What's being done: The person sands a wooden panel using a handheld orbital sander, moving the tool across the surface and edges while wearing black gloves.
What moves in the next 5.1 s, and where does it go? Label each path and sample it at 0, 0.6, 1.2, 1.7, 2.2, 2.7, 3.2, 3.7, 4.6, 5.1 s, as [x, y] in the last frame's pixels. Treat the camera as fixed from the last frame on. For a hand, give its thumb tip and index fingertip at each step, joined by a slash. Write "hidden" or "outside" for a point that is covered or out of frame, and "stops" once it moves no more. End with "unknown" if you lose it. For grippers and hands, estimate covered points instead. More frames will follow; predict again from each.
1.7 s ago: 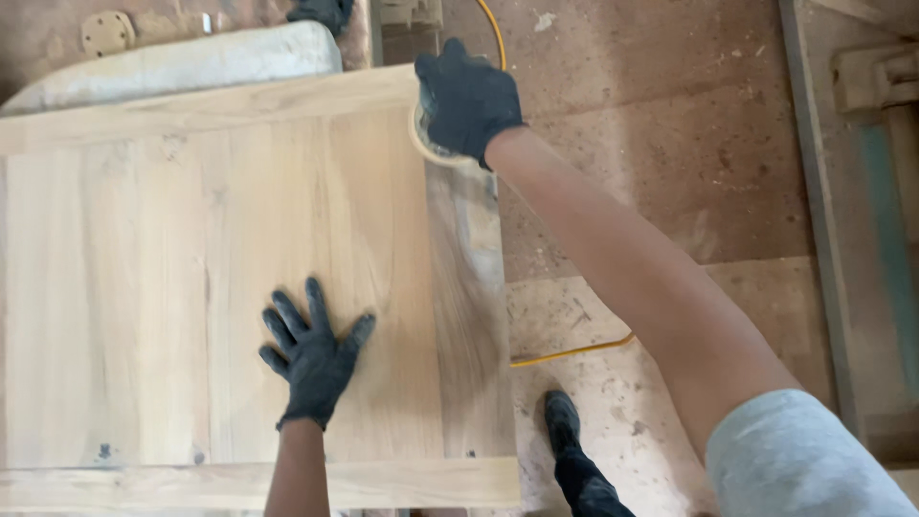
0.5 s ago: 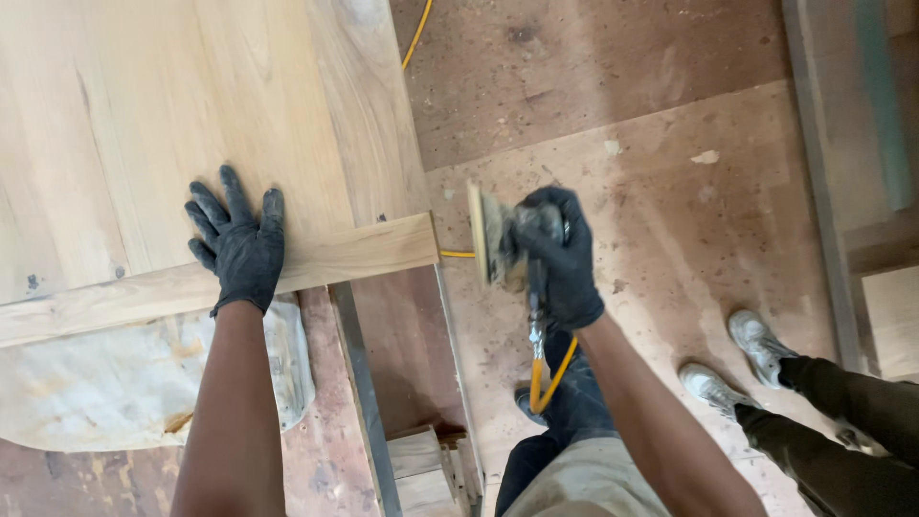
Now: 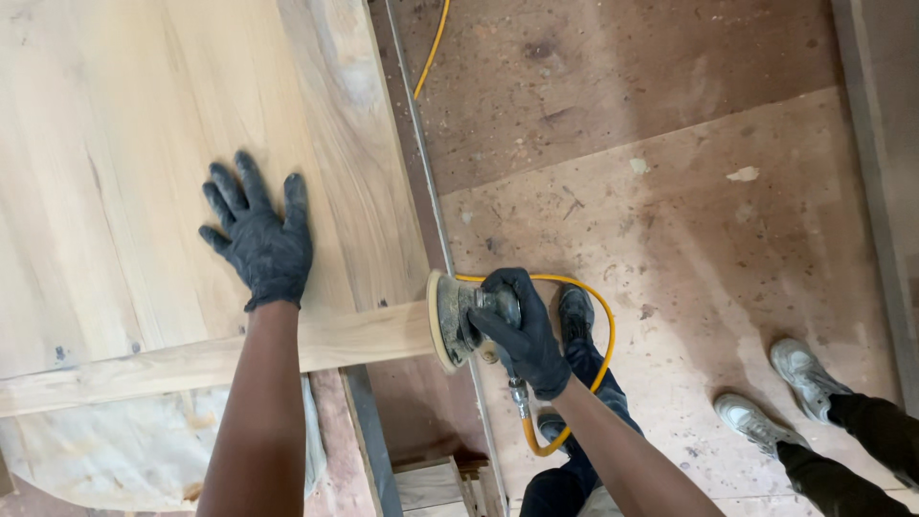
pneumatic orbital sander with yellow hose: [467, 317] [427, 163] [401, 58] [453, 252] [432, 189] [393, 28] outside outside [417, 92] outside
left hand: [291, 182]/[241, 162] [297, 99]/[247, 71] [300, 86]/[251, 60] [304, 75]/[255, 46] [293, 51]/[245, 21] outside outside outside [321, 61]/[293, 12] [332, 34]/outside
right hand: [474, 307]/[487, 290] [437, 144]/[455, 133] [415, 34]/[434, 26] [463, 239]/[480, 223] [442, 174]/[457, 165] [407, 8]/[426, 6] outside outside [423, 72]/[444, 71] outside

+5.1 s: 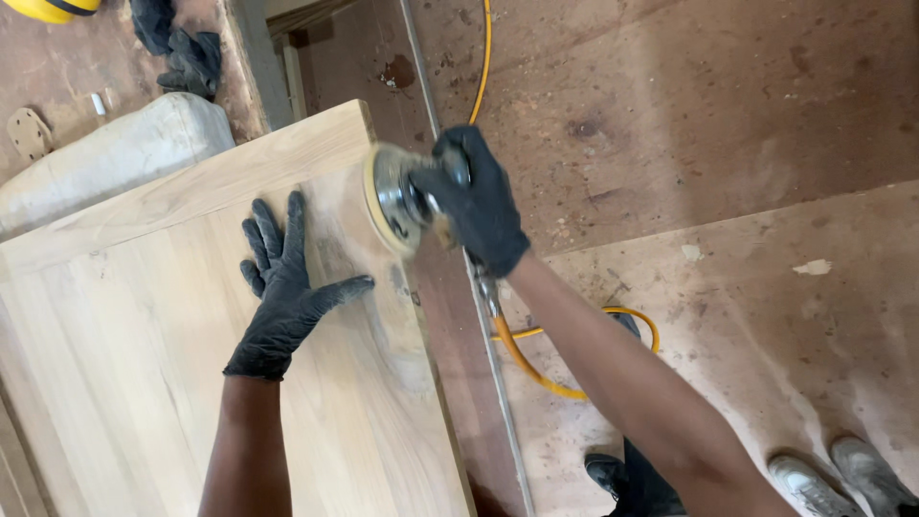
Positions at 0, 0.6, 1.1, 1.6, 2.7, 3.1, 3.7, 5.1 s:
pneumatic orbital sander with yellow hose: [406, 195] [409, 210] [409, 212] [444, 345] outside [460, 410] [425, 265] [442, 302]
left hand: [370, 281]/[298, 201] [371, 285]/[298, 202] [377, 293]/[306, 215] [407, 398]/[348, 323] [429, 505]/[384, 444] [397, 408]/[353, 354] [373, 314]/[305, 263] [360, 314]/[323, 273]
right hand: [416, 168]/[441, 168] [417, 185]/[446, 187] [424, 188]/[446, 181] [459, 327]/[476, 318] [503, 516]/[520, 502] [472, 397]/[491, 382] [439, 248]/[460, 239] [457, 284]/[477, 278]

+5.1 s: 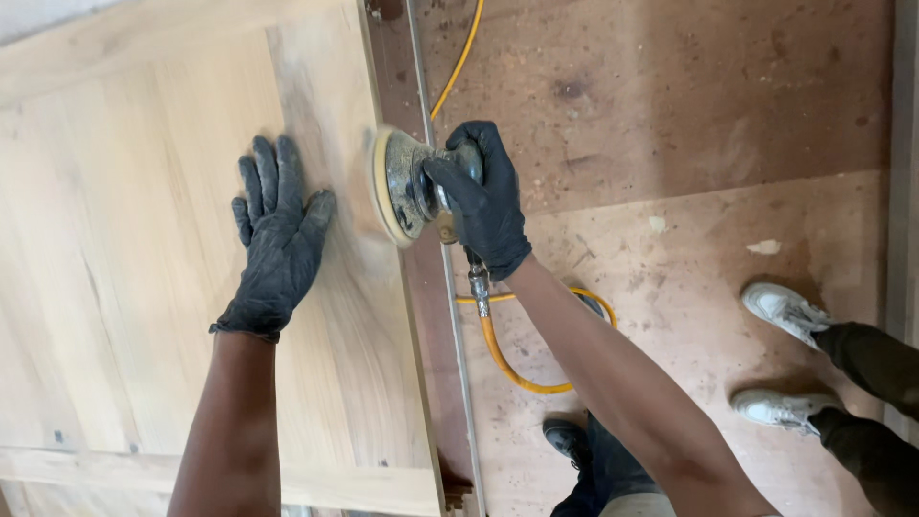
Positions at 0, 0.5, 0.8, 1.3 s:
pneumatic orbital sander with yellow hose: [416, 182] [445, 343] [455, 450] [450, 443]
left hand: [324, 200]/[285, 150] [354, 324]/[327, 276] [359, 369]/[338, 323] [359, 382]/[342, 340]
right hand: [435, 162]/[456, 161] [458, 330]/[478, 324] [465, 440]/[485, 431] [462, 434]/[484, 423]

